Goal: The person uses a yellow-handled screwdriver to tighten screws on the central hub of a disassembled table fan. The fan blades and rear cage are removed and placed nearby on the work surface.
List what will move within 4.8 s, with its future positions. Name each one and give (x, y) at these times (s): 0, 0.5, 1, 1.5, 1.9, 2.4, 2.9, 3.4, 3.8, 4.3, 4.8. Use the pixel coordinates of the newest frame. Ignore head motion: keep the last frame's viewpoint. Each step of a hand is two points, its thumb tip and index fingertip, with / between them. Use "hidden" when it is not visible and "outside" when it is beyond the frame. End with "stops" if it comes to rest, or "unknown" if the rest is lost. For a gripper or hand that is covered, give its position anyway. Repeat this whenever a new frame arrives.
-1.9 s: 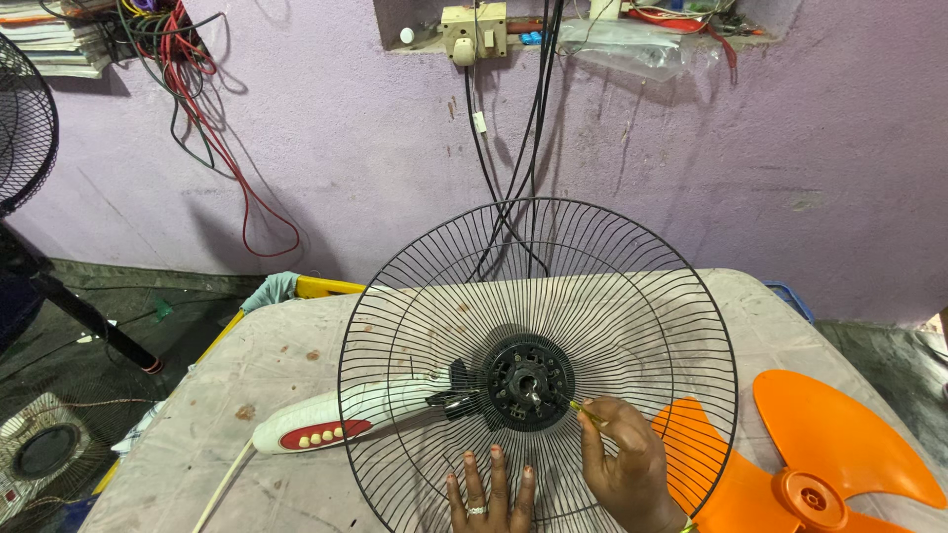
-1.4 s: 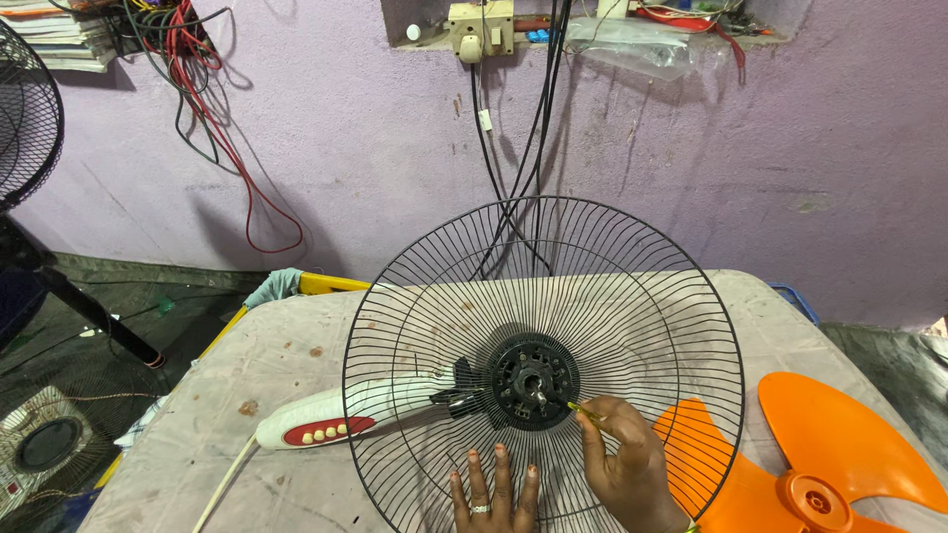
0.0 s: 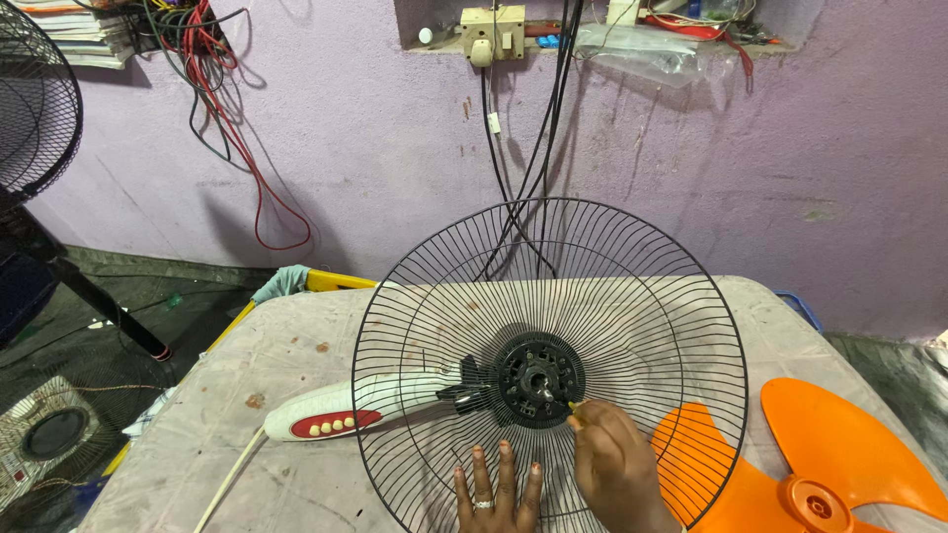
yellow-handled screwdriver: (579, 410) (594, 409) (587, 416) (621, 425) (550, 428) (551, 425) (547, 422) stops
right hand: (575, 428)/(585, 426) (591, 409)/(614, 399) (580, 421)/(599, 412) (619, 417)/(649, 414) (556, 450)/(558, 443) (559, 435)/(565, 436) (556, 443)/(558, 448) (565, 444)/(557, 445) (564, 438)/(567, 443) (563, 441)/(562, 452) (564, 445)/(547, 441)

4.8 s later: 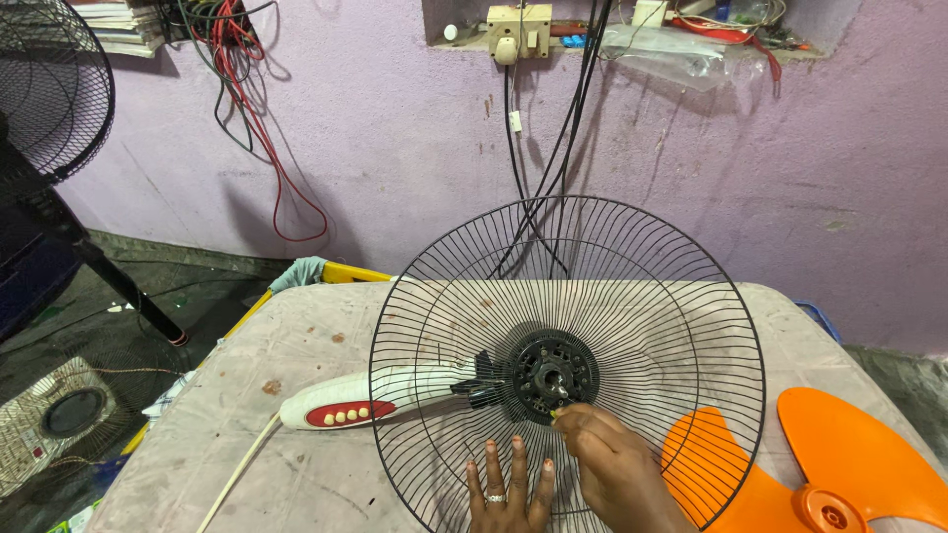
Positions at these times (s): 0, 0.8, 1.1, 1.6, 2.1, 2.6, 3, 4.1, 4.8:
yellow-handled screwdriver: (560, 416) (573, 430) (559, 426) (559, 418) (565, 427) stops
right hand: (581, 444)/(564, 439) (586, 440)/(591, 450) (579, 446)/(576, 454) (580, 440)/(579, 448) (581, 437)/(582, 445) stops

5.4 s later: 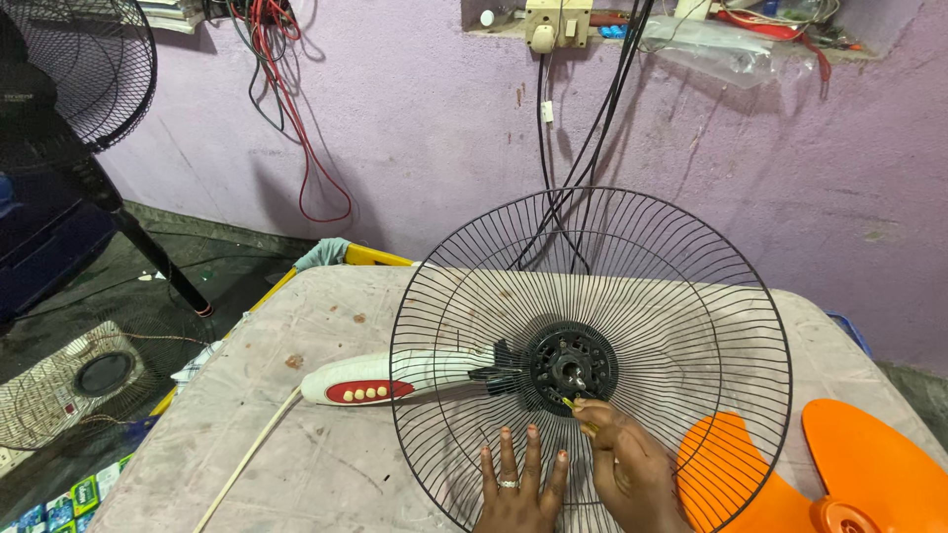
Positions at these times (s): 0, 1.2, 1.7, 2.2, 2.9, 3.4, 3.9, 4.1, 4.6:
yellow-handled screwdriver: (581, 416) (633, 410) (590, 414) (583, 411) (578, 407) (583, 409) (844, 348) (844, 360) (782, 361)
left hand: (565, 497)/(562, 452) outside/(559, 450) outside/(563, 452) outside/(565, 452) outside/(567, 452) outside/(567, 452) (397, 377)/(381, 354) (399, 418)/(353, 352) (377, 407)/(352, 353)
right hand: (597, 434)/(597, 445) (642, 417)/(664, 400) (596, 428)/(607, 424) (600, 431)/(601, 433) (597, 428)/(595, 432) (604, 431)/(600, 429) (813, 371)/(819, 372) (812, 365)/(812, 365) (781, 376)/(779, 378)

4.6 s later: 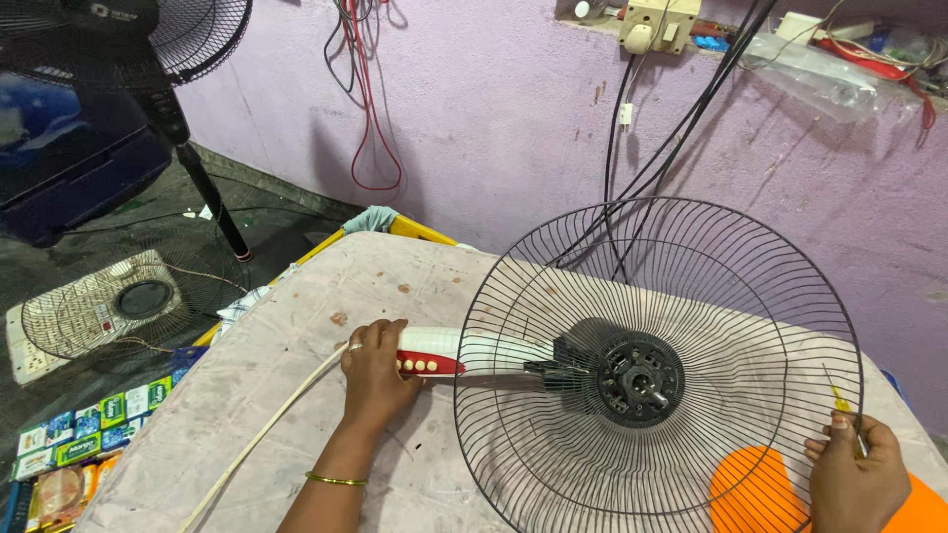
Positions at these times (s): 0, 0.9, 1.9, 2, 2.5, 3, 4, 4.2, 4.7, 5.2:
yellow-handled screwdriver: (843, 407) (849, 418) (927, 416) (876, 413) (627, 432) (629, 432) (624, 439) stops
left hand: (420, 380)/(404, 321) (422, 356)/(380, 316) (422, 341)/(394, 311) (444, 353)/(418, 319) (565, 463)/(558, 389) stops
right hand: (839, 422)/(836, 423) (843, 427)/(838, 431) (879, 429)/(892, 434) (846, 430)/(859, 434) (622, 452)/(631, 443) (618, 446)/(627, 440) (618, 454)/(624, 445) (610, 453)/(613, 435) stops

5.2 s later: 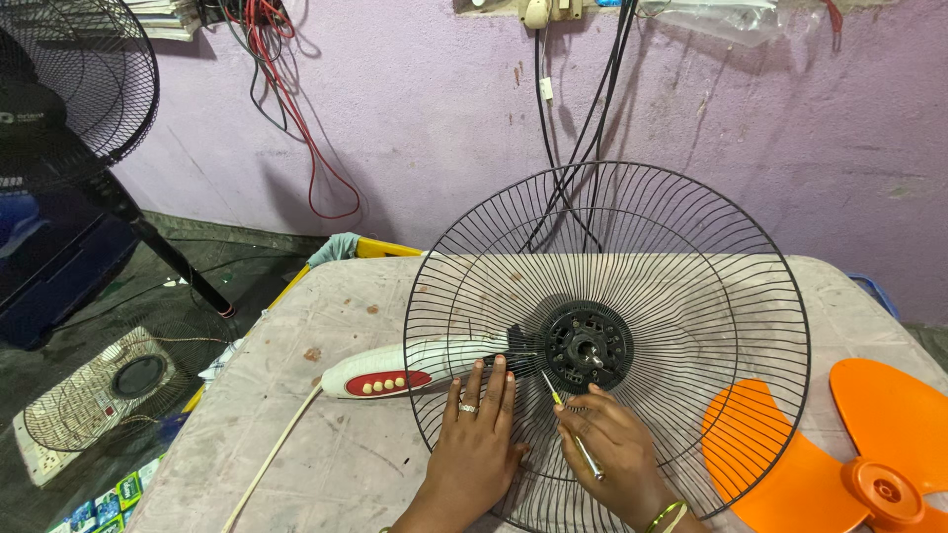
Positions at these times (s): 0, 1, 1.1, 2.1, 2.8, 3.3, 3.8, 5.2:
right hand: (564, 431)/(559, 407) (562, 432)/(559, 412) (563, 430)/(562, 411) (563, 433)/(560, 414) (577, 426)/(576, 397) (570, 428)/(570, 413) (572, 424)/(575, 410) (567, 432)/(568, 419)

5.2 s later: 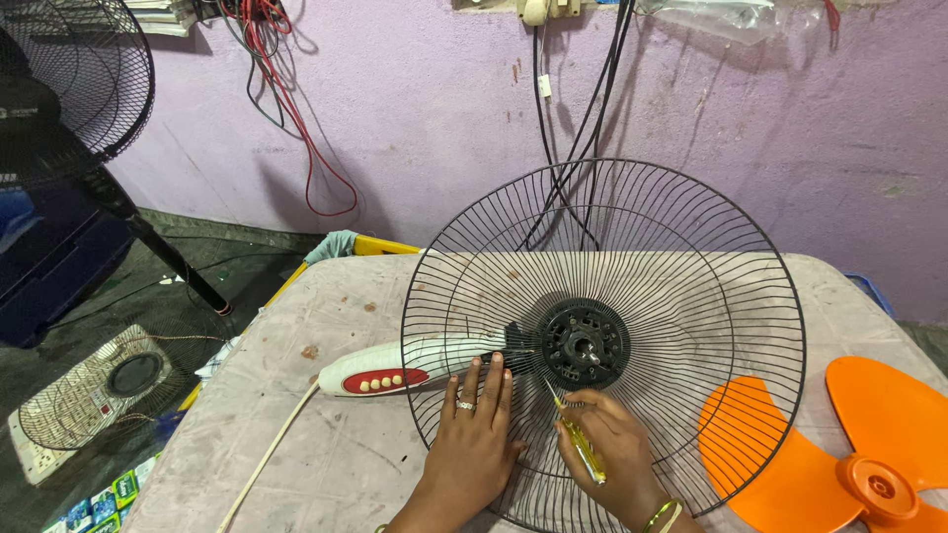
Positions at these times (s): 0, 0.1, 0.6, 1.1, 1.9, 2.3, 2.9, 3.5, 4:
yellow-handled screwdriver: (572, 428) (580, 428) (592, 419) (592, 403) (584, 414) (588, 410) (575, 412) (579, 414) (606, 416)
right hand: (564, 428)/(566, 415) (569, 424)/(570, 412) (574, 412)/(573, 395) (573, 408)/(576, 388) (565, 409)/(568, 390) (567, 408)/(569, 391) (556, 407)/(562, 389) (561, 411)/(566, 399) (584, 410)/(586, 406)

